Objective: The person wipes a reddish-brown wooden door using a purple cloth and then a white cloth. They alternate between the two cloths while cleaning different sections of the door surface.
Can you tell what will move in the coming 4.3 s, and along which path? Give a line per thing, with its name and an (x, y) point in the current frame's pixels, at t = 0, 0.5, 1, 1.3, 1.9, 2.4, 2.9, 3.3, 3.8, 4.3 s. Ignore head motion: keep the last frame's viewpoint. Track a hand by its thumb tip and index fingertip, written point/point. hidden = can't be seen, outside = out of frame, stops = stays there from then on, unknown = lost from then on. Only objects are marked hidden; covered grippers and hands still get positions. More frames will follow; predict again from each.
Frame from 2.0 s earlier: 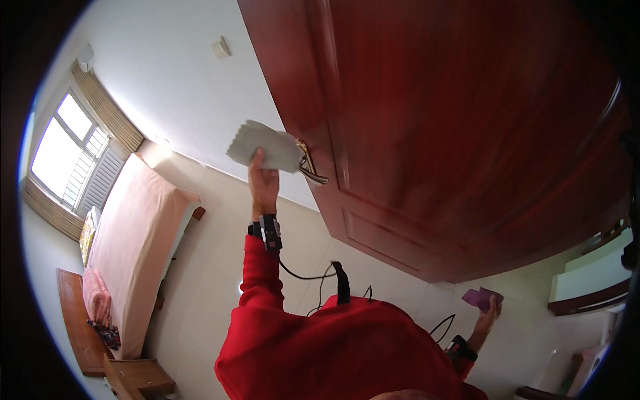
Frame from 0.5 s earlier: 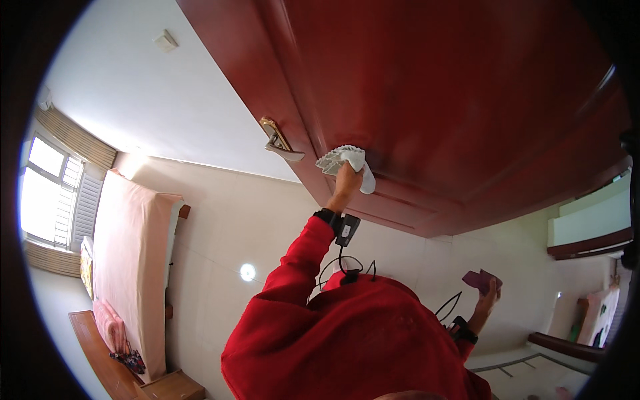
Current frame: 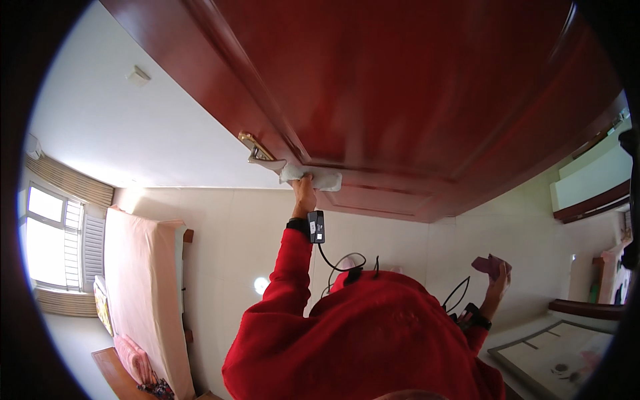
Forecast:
white cloth: (311, 176) (311, 155) (266, 87) (321, 125) (340, 164) (340, 195) (322, 167) (366, 165) (418, 170) (414, 180)
purple cloth: (490, 266) (492, 268) (490, 268) (489, 278) (492, 277) (489, 287) (487, 285) (487, 288) (486, 291) (486, 297)
left hand: (309, 173)/(309, 169) (307, 150)/(301, 146) (296, 101)/(286, 90) (341, 133)/(333, 121) (351, 175)/(351, 165) (326, 186)/(326, 184) (320, 161)/(316, 156) (371, 160)/(367, 154) (423, 167)/(421, 159) (412, 173)/(412, 169)
right hand: (504, 263)/(503, 261) (505, 266)/(503, 263) (504, 267)/(503, 264) (502, 277)/(502, 275) (506, 277)/(505, 273) (502, 287)/(501, 285) (501, 285)/(501, 283) (500, 287)/(499, 285) (499, 291)/(498, 289) (499, 296)/(498, 294)

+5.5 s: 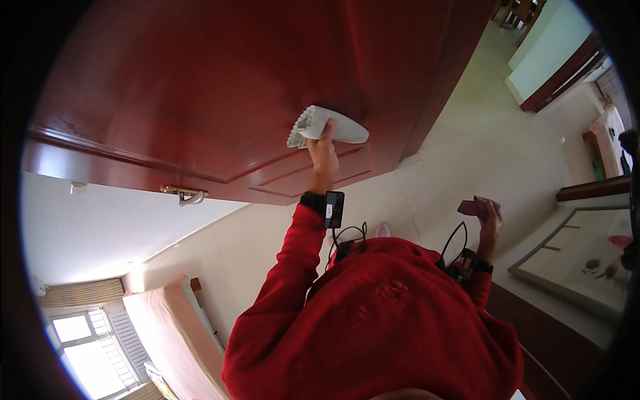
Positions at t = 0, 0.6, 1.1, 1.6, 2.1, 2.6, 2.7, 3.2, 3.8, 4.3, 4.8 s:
white cloth: (326, 126) (355, 143) (330, 165) (378, 119) (351, 16) hidden hidden hidden hidden hidden outside
purple cloth: (477, 208) (479, 216) (480, 207) (489, 217) (485, 207) (477, 217) (475, 214) (476, 211) (473, 215) (455, 192) (466, 201)
left hand: (329, 122)/(323, 115) (352, 137)/(346, 130) (319, 162)/(318, 156) (357, 115)/(358, 110) (316, 10)/outside unknown
right hand: (491, 202)/(488, 201) (492, 212)/(491, 211) (493, 203)/(491, 200) (503, 214)/(500, 213) (499, 203)/(496, 201) (490, 213)/(489, 211) (488, 211)/(486, 209) (490, 210)/(488, 208) (487, 213)/(484, 213) (468, 188)/(466, 188) (479, 198)/(479, 197)

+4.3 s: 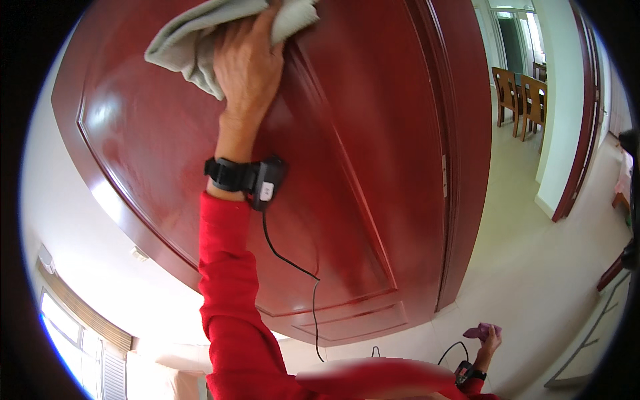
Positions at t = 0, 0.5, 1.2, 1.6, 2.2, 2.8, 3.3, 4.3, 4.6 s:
white cloth: (215, 35) (326, 154) (321, 170) (202, 102) (261, 80) (100, 107) (89, 142) (126, 24) (143, 19)
purple cloth: (480, 332) (490, 338) (500, 345) (497, 340) (497, 337) (491, 345) (470, 322) (483, 347) (484, 349)
left hand: (281, 32)/outside (339, 182)/(355, 156) (330, 192)/(346, 176) (245, 111)/(224, 72) (265, 108)/(291, 78) (128, 53)/(119, 34) (96, 115)/(88, 117) outside outside
right hand: (492, 326)/(491, 326) (502, 332)/(502, 331) (513, 339)/(512, 339) (511, 334)/(509, 333) (510, 330)/(509, 330) (495, 343)/(491, 341) (487, 313)/(480, 314) (496, 344)/(496, 343) (497, 344)/(498, 343)

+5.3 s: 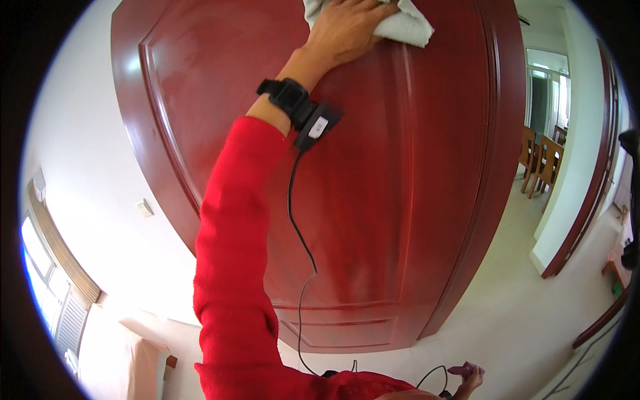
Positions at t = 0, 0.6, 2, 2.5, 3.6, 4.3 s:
white cloth: (385, 18) (166, 35) (233, 17) (375, 52) (154, 82) (150, 48)
left hand: (378, 31)/(392, 3) outside outside (388, 87)/(405, 69) (176, 62)/(163, 63) (182, 9)/(173, 9)

